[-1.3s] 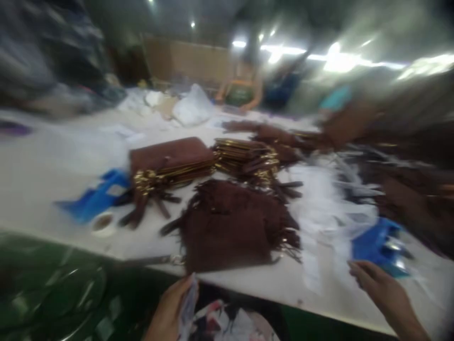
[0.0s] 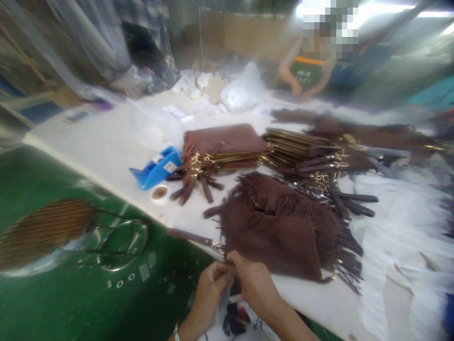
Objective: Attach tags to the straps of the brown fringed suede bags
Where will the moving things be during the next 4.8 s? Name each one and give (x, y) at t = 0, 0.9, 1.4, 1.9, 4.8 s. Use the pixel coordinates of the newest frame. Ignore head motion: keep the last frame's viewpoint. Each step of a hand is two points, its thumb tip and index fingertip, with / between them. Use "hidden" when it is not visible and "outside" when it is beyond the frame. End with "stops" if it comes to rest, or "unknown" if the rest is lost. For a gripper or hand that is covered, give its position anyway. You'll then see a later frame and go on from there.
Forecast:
left hand: (231, 276)/(232, 271) (231, 267)/(229, 273) (229, 270)/(227, 274) (229, 273)/(230, 276) (125, 306)/(134, 303)
right hand: (242, 271)/(230, 267) (237, 273)/(237, 275) (228, 284)/(231, 278) (231, 282)/(231, 280) unknown

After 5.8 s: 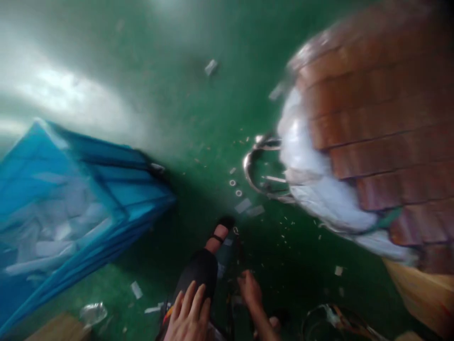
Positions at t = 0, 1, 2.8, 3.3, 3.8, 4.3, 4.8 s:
gold metal clasp: hidden hidden hidden (223, 264) (225, 272) (227, 279) (250, 296)
clear plastic sleeve bunch: hidden hidden (227, 281) (232, 256) (235, 262) (237, 267) (261, 286)
small clear plastic sleeve: (243, 206) (243, 206) (243, 206) (243, 206) (243, 206) (243, 206) (238, 216)
right hand: (243, 281)/(241, 277) (243, 262)/(245, 266) (235, 278)/(233, 285) (234, 276)/(232, 277) (252, 216)/(249, 211) (244, 208)/(243, 207) (241, 216)/(241, 216)

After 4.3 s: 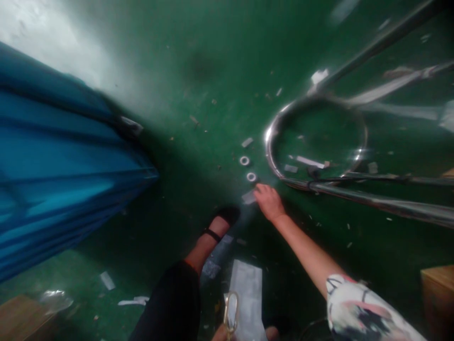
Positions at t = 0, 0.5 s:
gold metal clasp: (231, 315) outside
clear plastic sleeve bunch: (247, 296) (285, 329)
small clear plastic sleeve: (249, 198) (247, 208)
right hand: (259, 198)/(257, 197) (253, 209)/(254, 210)

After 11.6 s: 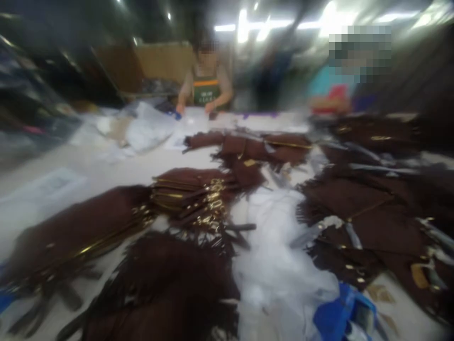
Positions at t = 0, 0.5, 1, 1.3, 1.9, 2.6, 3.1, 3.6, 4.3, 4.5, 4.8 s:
brown fringed suede bag: (160, 308) (160, 308) (160, 308) (160, 308) outside outside (140, 328) (153, 317) stops

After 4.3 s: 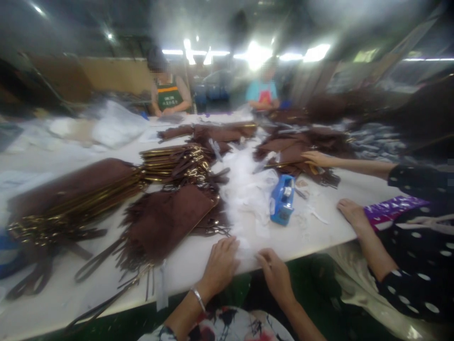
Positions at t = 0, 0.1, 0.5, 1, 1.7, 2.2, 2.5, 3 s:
small clear plastic sleeve: (246, 254) (246, 254) (246, 254) (250, 254) outside outside outside outside
left hand: (237, 259)/(241, 242) (242, 257)/(244, 242) (238, 241)/(243, 230) (248, 266)/(252, 249) outside outside outside outside/(86, 338)
right hand: (258, 254)/(259, 258) (258, 252)/(258, 253) (264, 251)/(265, 259) (259, 244)/(264, 254) (164, 303)/(175, 311) (98, 336)/outside (82, 331)/(97, 333) (115, 312)/(123, 315)

